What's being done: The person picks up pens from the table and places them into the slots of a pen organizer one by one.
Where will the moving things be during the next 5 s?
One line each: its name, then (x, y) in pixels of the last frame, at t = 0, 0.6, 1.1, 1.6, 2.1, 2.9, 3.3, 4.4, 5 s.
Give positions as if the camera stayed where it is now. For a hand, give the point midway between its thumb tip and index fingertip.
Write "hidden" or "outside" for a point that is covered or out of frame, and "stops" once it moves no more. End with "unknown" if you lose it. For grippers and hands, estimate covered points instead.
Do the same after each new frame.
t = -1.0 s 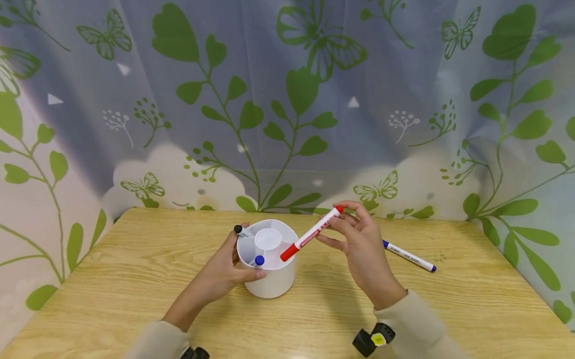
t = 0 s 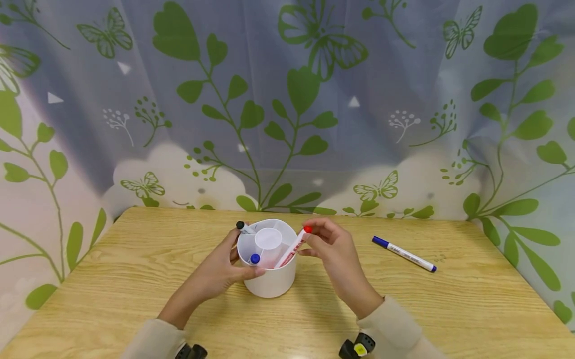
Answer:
red-capped white marker: (292, 249) (288, 255) (286, 256) (262, 263) stops
right hand: (302, 229) (295, 239) (293, 242) (313, 236) (360, 227) (407, 239) (413, 244) (409, 257) (409, 257)

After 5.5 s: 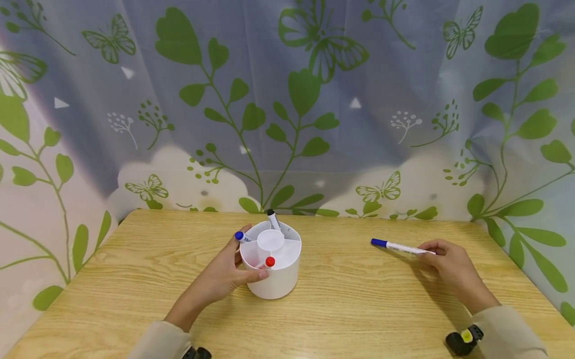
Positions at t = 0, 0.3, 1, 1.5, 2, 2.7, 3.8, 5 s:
blue-capped white marker: (404, 248) (404, 244) (395, 246) (386, 247) (369, 247) (347, 236) (302, 240) (289, 250)
right hand: (411, 249) (407, 242) (404, 234) (399, 227) (390, 223) (368, 216) (322, 216) (301, 233)

